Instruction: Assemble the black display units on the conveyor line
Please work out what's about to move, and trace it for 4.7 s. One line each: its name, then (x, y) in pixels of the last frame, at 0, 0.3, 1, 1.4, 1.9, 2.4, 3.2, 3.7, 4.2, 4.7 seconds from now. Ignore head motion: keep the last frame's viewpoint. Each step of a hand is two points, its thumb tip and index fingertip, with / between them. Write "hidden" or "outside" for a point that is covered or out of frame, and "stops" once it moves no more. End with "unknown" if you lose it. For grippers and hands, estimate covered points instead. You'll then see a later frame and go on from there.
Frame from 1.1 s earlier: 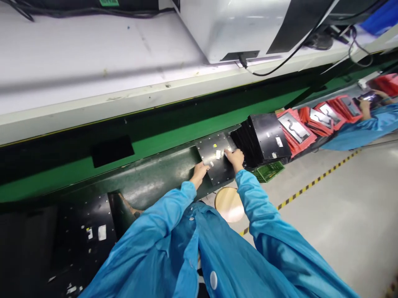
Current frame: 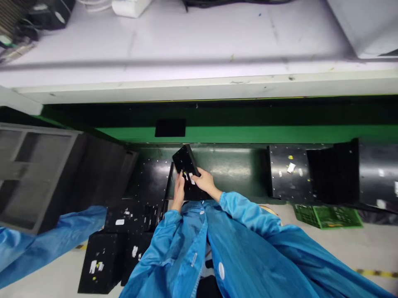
black slotted frame: (188, 170) (202, 171) (196, 174) (209, 168) (207, 167) (218, 181) stops
glossy black display panel: (170, 127) (170, 127) (170, 127) (170, 127) (170, 127) (143, 113) (214, 169) (217, 161) (213, 172) (211, 172)

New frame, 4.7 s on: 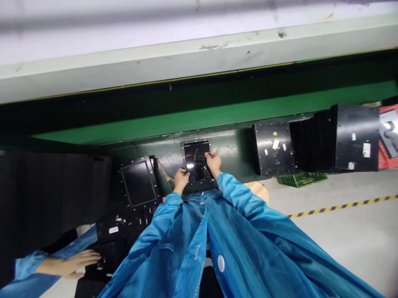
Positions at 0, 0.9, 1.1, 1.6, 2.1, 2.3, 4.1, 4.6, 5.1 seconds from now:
black cover plate with stickers: (138, 183) (138, 183) (138, 183) (138, 183) (138, 183) (138, 183) (197, 164) (252, 156) (274, 148)
right hand: (206, 154)/(209, 155) (210, 178)/(215, 178) (211, 179)/(214, 178) (211, 162)/(214, 157) (206, 147)/(208, 142) (206, 146)/(208, 142) (210, 162)/(211, 163) (267, 152)/(272, 154) (286, 164)/(294, 157)

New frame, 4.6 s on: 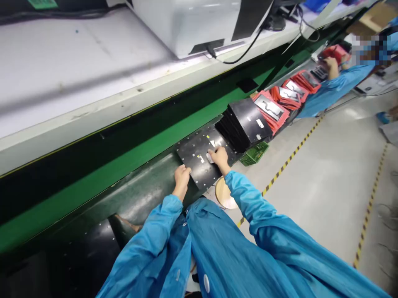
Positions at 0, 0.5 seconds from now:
black cover plate with stickers: (200, 159) (208, 145)
left hand: (187, 170)/(186, 166) (218, 158)/(200, 153)
right hand: (207, 150)/(213, 150) (225, 153)/(228, 144)

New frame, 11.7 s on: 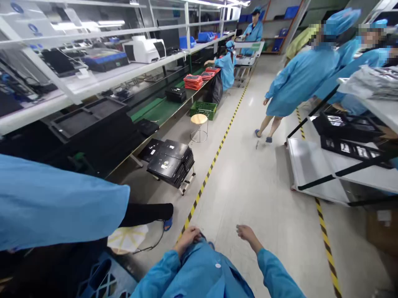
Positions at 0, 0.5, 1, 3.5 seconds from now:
left hand: (202, 227)/(198, 232) (213, 148)/(210, 151) (204, 116)/(204, 118) unknown

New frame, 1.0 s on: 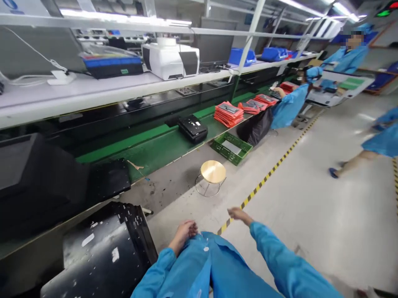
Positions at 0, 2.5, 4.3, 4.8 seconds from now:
stack of black display units: (193, 128) hidden hidden outside

